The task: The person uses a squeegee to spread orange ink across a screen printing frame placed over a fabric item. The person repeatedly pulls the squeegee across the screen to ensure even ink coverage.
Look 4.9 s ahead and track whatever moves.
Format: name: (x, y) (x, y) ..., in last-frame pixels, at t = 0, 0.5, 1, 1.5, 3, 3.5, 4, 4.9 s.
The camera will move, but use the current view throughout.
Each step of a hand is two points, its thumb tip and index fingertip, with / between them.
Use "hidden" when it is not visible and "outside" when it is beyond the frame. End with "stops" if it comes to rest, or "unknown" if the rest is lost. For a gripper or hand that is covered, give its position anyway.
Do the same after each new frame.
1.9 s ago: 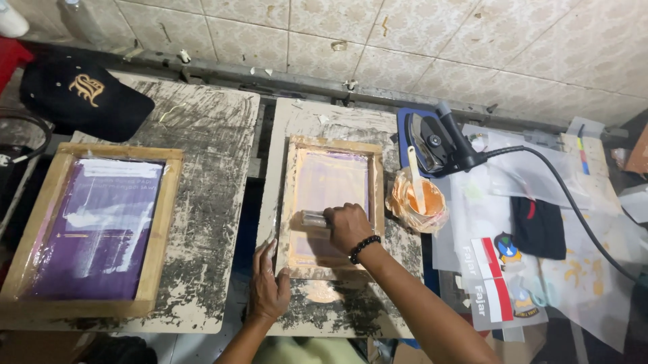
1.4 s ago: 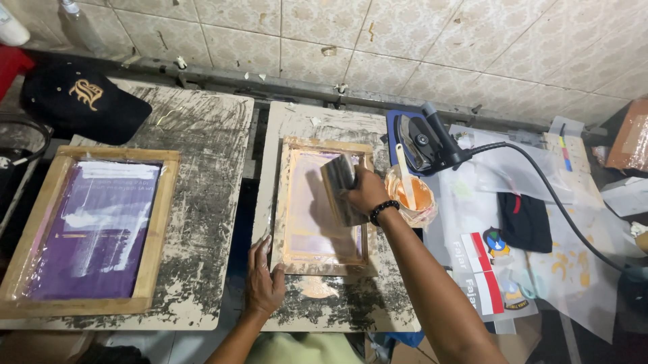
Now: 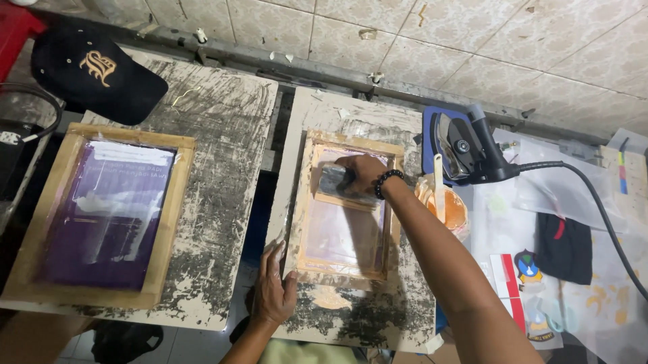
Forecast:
metal-handled squeegee: (344, 184) (356, 155) (348, 174) (350, 164) (351, 160) (341, 203) (350, 162) (348, 174)
right hand: (344, 193)/(335, 171) (359, 157)/(353, 149) (354, 175)/(346, 171) (364, 168)/(352, 159) (365, 164)/(350, 157) (346, 208)/(340, 194) (361, 167)/(351, 160) (354, 179)/(348, 172)

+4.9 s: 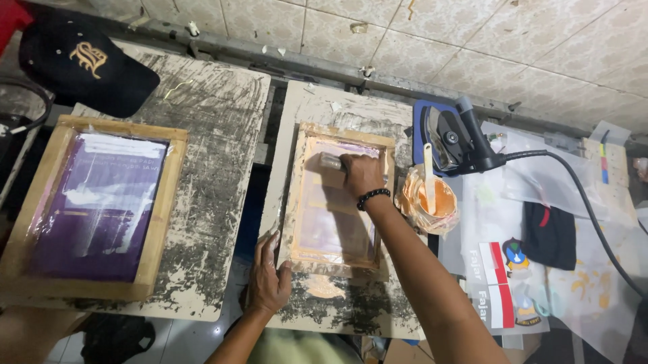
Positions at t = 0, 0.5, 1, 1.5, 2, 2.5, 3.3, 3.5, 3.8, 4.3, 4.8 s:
metal-handled squeegee: (341, 164) (338, 207) (338, 220) (345, 184) (350, 145) (339, 164) (341, 162) (333, 190) (347, 184) (337, 157) (331, 206)
right hand: (347, 169)/(341, 162) (349, 209)/(344, 209) (335, 229)/(335, 217) (347, 193)/(342, 180) (356, 148)/(360, 149) (346, 166)/(340, 165) (345, 170)/(341, 158) (341, 191)/(333, 186) (357, 189)/(351, 190) (343, 158)/(341, 165) (346, 206)/(331, 196)

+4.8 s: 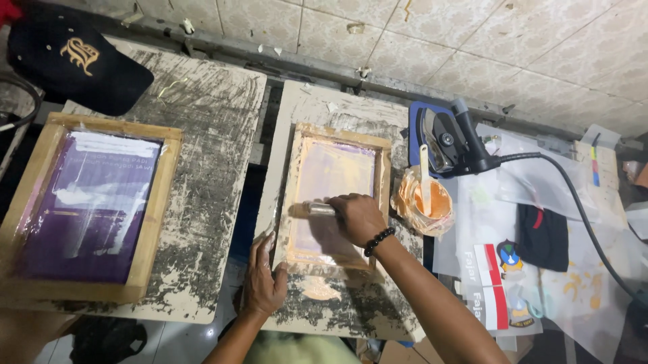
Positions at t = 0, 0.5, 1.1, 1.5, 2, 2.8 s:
metal-handled squeegee: (327, 210) (337, 155) (333, 211) (342, 173) (339, 184) (333, 220)
right hand: (342, 210)/(327, 201) (349, 157)/(340, 153) (342, 215)/(335, 204) (355, 176)/(343, 169) (351, 186)/(340, 179) (345, 224)/(337, 226)

